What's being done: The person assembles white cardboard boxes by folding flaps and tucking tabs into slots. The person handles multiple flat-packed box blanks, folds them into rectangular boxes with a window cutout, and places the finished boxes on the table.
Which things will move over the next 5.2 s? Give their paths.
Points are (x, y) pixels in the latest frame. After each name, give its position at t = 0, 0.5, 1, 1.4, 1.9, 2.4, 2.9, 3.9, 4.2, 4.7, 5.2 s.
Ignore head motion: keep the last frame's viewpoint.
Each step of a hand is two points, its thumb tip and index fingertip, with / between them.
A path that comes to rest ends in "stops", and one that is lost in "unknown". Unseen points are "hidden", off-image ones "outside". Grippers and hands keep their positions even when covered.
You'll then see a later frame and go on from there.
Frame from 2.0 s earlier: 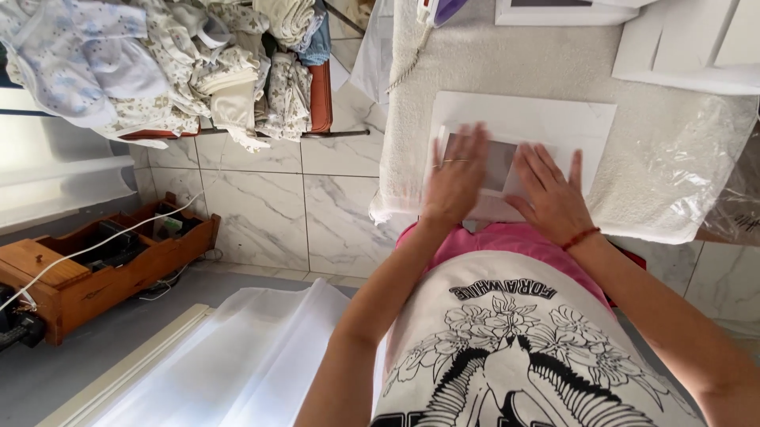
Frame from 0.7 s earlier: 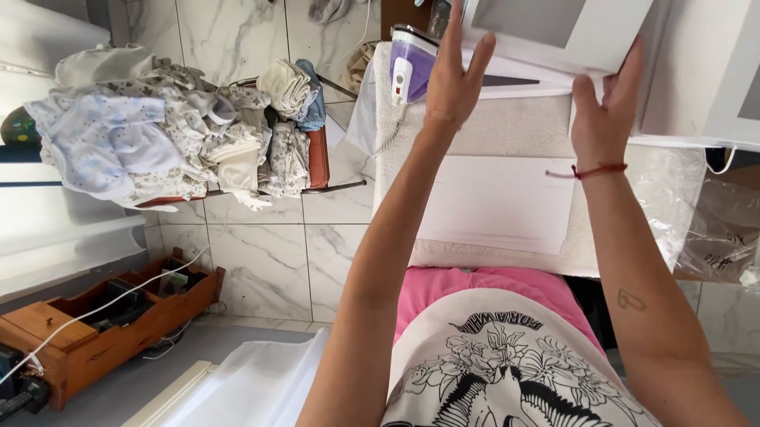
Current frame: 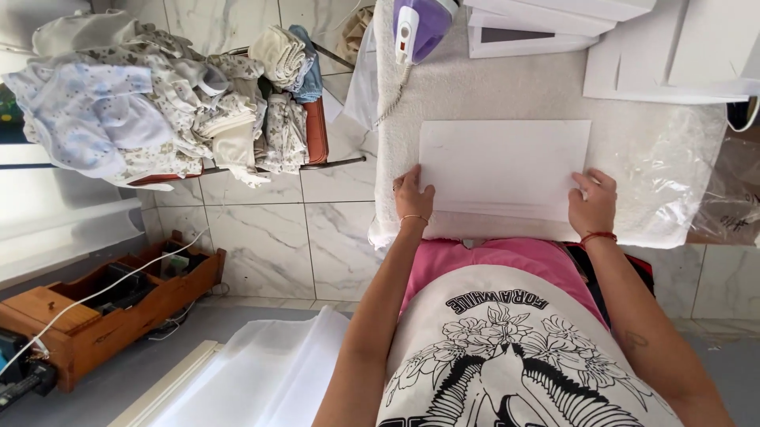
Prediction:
white cardboard box blank with window: (503, 165) (503, 172) (500, 176) (496, 177) (488, 190) (490, 158) (470, 154) (450, 155) (449, 157) (460, 158) (455, 156)
left hand: (428, 189)/(417, 168) (426, 198)/(417, 178) (429, 203)/(423, 185) (405, 190)/(413, 186) (434, 230)/(400, 211) (428, 205)/(410, 174) (471, 218)/(449, 180) (429, 204)/(403, 180) (409, 231)/(389, 212) (440, 254)/(431, 219) (434, 236)/(440, 217)
right hand: (578, 191)/(575, 176) (567, 198)/(585, 180) (566, 202)/(582, 186) (574, 201)/(576, 196) (568, 206)/(574, 194) (555, 199)/(572, 175) (522, 196)/(538, 181) (516, 201)/(517, 183) (514, 224)/(522, 211) (491, 247)/(490, 218) (500, 235)/(492, 223)

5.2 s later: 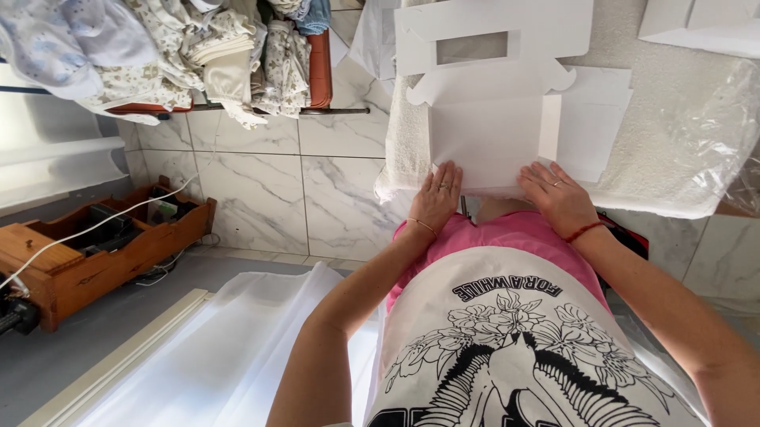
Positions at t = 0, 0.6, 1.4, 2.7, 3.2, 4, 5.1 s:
white cardboard box blank with window: (489, 97) (493, 100) (493, 90) (515, 147) (513, 152) stops
left hand: (450, 191)/(460, 170) (442, 178)/(458, 157) (477, 172)/(478, 140) (437, 159)/(420, 142) (443, 163)/(435, 152) (486, 166)/(464, 131) (446, 180)/(443, 164)
right hand: (526, 192)/(519, 178) (535, 181)/(526, 170) (492, 167)/(489, 141) (594, 160)/(605, 132) (570, 151)/(579, 146) (522, 177)/(542, 143) (531, 168)/(538, 149)

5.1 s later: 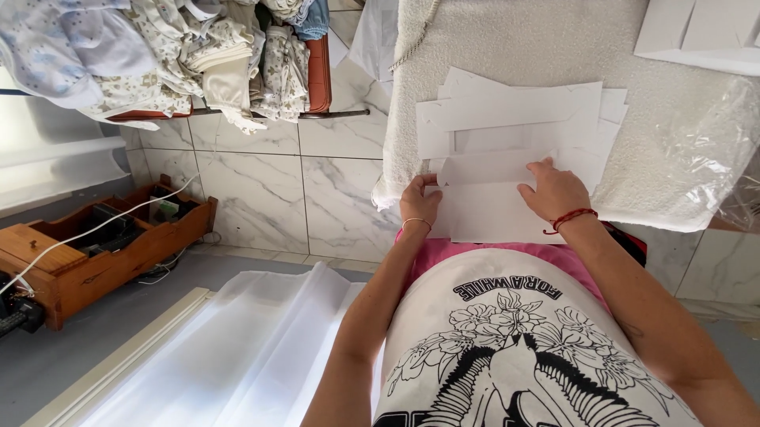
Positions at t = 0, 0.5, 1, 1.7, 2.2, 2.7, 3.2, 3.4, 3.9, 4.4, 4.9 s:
white cardboard box blank with window: (501, 168) (515, 170) (516, 162) (511, 159) (497, 162) (496, 153) (502, 154) (500, 151) (503, 155) (508, 153) (510, 111)
left hand: (440, 194)/(438, 179) (474, 170)/(465, 157) (483, 121)/(496, 95) (465, 72)/(482, 68) (430, 152)/(398, 132) (456, 161)/(434, 124) (492, 141)/(452, 116) (444, 125)/(419, 87) (458, 124)/(443, 89) (453, 122)/(425, 76) (470, 119)/(470, 98)
right hand: (523, 187)/(530, 168) (547, 158)/(555, 150) (588, 121)/(609, 113) (565, 128)/(572, 101) (529, 148)/(522, 88) (527, 148)/(511, 80) (522, 136)/(520, 85) (535, 110)/(562, 63) (533, 113)/(549, 64) (567, 92)/(590, 63) (592, 163)/(601, 159)

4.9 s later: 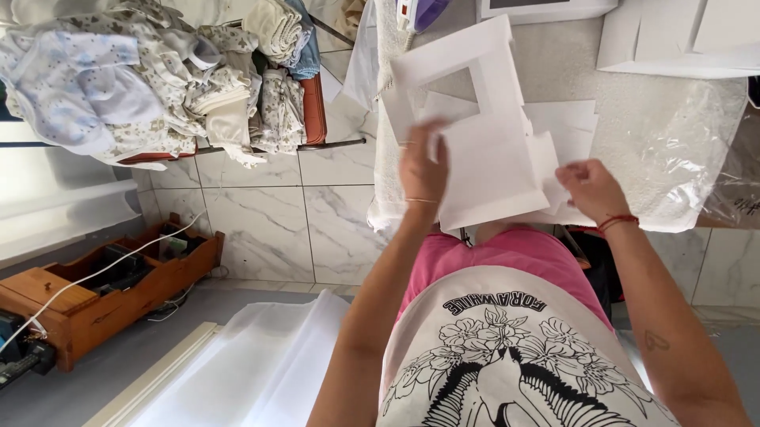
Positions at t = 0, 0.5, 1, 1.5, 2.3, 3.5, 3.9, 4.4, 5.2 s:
white cardboard box blank with window: (473, 128) (469, 131) (470, 127) (476, 120) (457, 136) (493, 121) (491, 114) (473, 128) (480, 150)
left hand: (438, 138)/(435, 119) (566, 188)/(525, 174) (526, 187)/(519, 175) (522, 188)/(523, 175) (390, 187)/(401, 186) (457, 173)/(457, 176) (468, 176)/(463, 175) (428, 189)/(430, 178) (512, 189)/(513, 180)
right hand: (557, 169)/(567, 165) (527, 207)/(544, 205) (539, 216)/(541, 207) (536, 201)/(534, 194) (405, 199)/(418, 191) (451, 198)/(454, 189) (449, 190)/(468, 184) (544, 161)/(549, 158) (513, 168)/(529, 158)

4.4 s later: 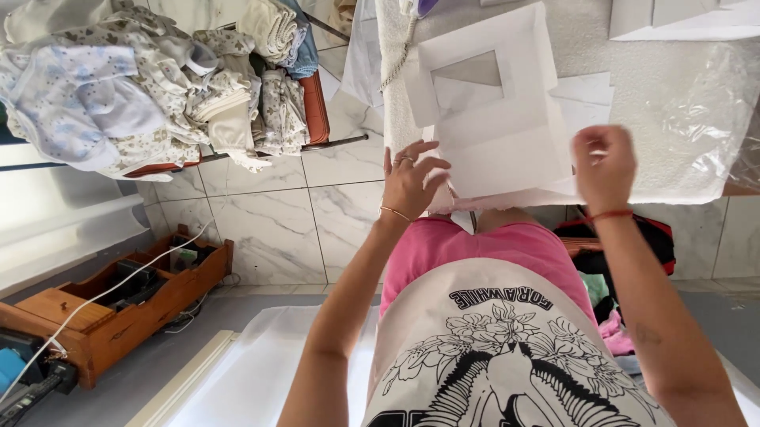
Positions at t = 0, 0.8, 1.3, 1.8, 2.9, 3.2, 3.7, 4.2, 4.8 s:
white cardboard box blank with window: (493, 113) (498, 136) (499, 149) (496, 161) (489, 169) (484, 171) (477, 188) (474, 187) (468, 185)
left hand: (449, 179)/(450, 168) (534, 174)/(534, 164) (543, 168)/(536, 162) (535, 187)/(530, 187) (435, 199)/(421, 188) (428, 195)/(434, 194) (424, 193)/(420, 197) (420, 179)/(408, 187) (440, 183)/(387, 157)
right hand: (570, 141)/(576, 138) (537, 151)/(552, 140) (550, 157)/(559, 141) (565, 169)/(560, 149) (456, 194)/(439, 185) (433, 160)/(426, 161) (420, 175)/(415, 179) (421, 157)/(411, 167) (476, 170)/(478, 138)

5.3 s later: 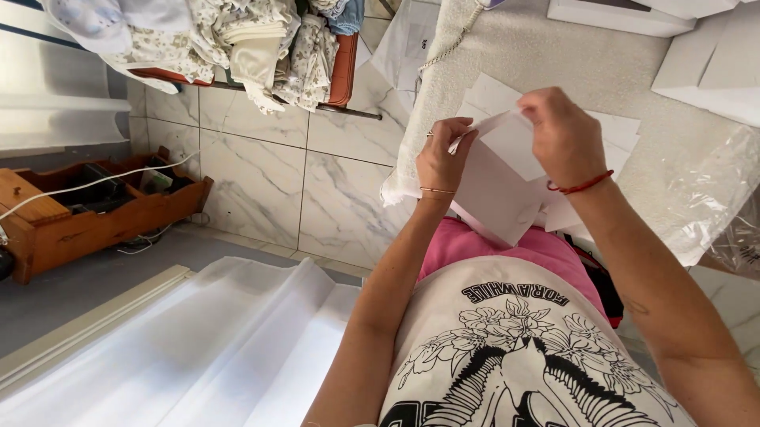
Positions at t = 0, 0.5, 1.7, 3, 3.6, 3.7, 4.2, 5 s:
white cardboard box blank with window: (505, 180) (507, 179) (496, 166) (479, 160) stops
left hand: (473, 134)/(466, 136) (487, 135)/(480, 152) (563, 211)/(541, 189) (540, 176)/(518, 183) (543, 171)/(512, 176) (540, 173)/(513, 176) (542, 172)/(526, 176) (543, 157)/(547, 155)
right hand: (532, 104)/(524, 106) (514, 127)/(512, 125) (566, 181)/(570, 160) (559, 155)/(579, 157) (558, 147)/(578, 154) (559, 146)/(579, 153) (560, 144)/(577, 149) (541, 174)/(568, 145)

